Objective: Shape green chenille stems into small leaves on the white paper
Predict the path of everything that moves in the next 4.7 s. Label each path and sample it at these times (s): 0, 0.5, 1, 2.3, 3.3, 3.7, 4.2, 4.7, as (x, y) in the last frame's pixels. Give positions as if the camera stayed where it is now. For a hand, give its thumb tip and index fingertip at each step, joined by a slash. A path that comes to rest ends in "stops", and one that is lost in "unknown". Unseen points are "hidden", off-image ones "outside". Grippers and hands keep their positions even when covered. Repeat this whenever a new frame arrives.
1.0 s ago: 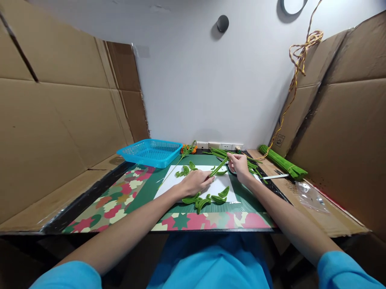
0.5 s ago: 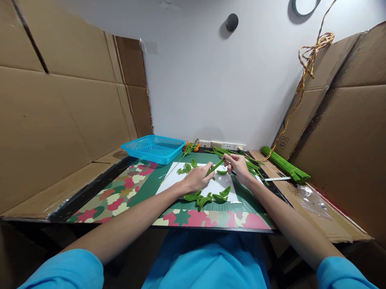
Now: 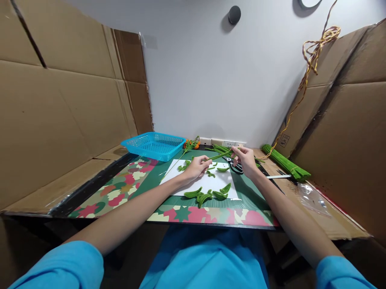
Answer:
left hand: (214, 160)/(210, 164) (216, 163)/(214, 165) (215, 163)/(214, 168) (214, 160)/(215, 163) (217, 163)/(214, 167) (217, 163)/(214, 166) (219, 164)/(215, 168) (220, 166)/(215, 172)
right hand: (232, 147)/(231, 151) (224, 154)/(224, 156) (224, 155)/(224, 160) stops

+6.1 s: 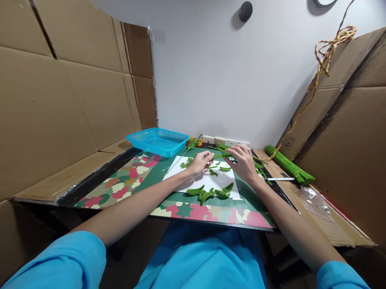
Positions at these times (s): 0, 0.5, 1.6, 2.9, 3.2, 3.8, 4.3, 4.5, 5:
left hand: (216, 153)/(212, 160) (219, 155)/(217, 164) (221, 161)/(219, 165) (219, 157)/(217, 162) (218, 155)/(214, 161) (219, 158)/(217, 161) stops
right hand: (226, 157)/(224, 151) (223, 161)/(218, 160) (222, 164)/(219, 163) (224, 161)/(222, 160) (227, 159)/(224, 160) (223, 161)/(225, 167) (220, 163)/(221, 169) stops

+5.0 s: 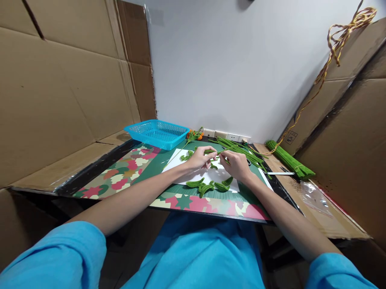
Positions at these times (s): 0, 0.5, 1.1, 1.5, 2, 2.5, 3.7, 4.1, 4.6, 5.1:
right hand: (221, 156)/(220, 160) (224, 155)/(221, 156) (221, 156)/(221, 156) (222, 157)/(220, 155) (223, 156)/(221, 156) (222, 158)/(221, 155) (220, 157)/(218, 152) (223, 155)/(220, 152) (221, 151)/(221, 158) (222, 152)/(224, 163)

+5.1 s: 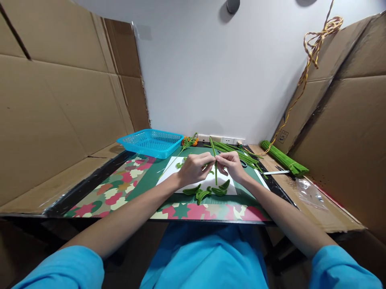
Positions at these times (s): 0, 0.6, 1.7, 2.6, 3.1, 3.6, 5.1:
left hand: (212, 165)/(214, 166) (212, 155)/(209, 158) (215, 158)/(213, 161) (214, 157)/(211, 160) (217, 158)/(211, 161) (218, 161)/(214, 157) (213, 155)/(212, 156)
right hand: (216, 157)/(220, 168) (217, 160)/(211, 156) (214, 156)/(216, 166) (217, 162)/(211, 157) (217, 161)/(214, 160) (219, 152)/(220, 157) (215, 158)/(216, 162)

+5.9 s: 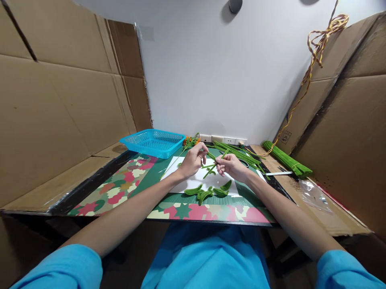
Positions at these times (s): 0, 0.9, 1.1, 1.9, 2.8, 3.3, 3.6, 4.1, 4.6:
left hand: (207, 152)/(206, 154) (215, 156)/(212, 161) (214, 155)/(212, 159) (215, 158)/(212, 164) (220, 163)/(214, 165) (217, 159)/(213, 160) (216, 158)/(215, 159) (215, 158)/(216, 162) (214, 156)/(213, 160)
right hand: (217, 159)/(217, 165) (220, 152)/(221, 155) (217, 155)/(217, 158) (210, 167)/(212, 173) (214, 162)/(221, 169) (216, 155)/(218, 157) (216, 154)/(217, 154) (217, 156)/(214, 155) (213, 159)/(212, 159)

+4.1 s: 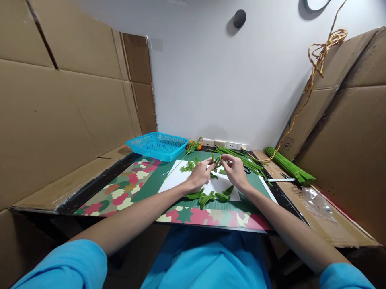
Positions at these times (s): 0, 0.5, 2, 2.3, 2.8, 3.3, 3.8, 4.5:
green chenille stems bunch: (217, 161) (214, 163) (215, 169) stops
right hand: (220, 160)/(217, 159) (217, 163)/(215, 163) (219, 167)/(218, 165) (219, 168)/(218, 167) (219, 167)/(220, 168) (218, 166)/(218, 166) (217, 166)/(219, 166) (219, 165)/(220, 163)

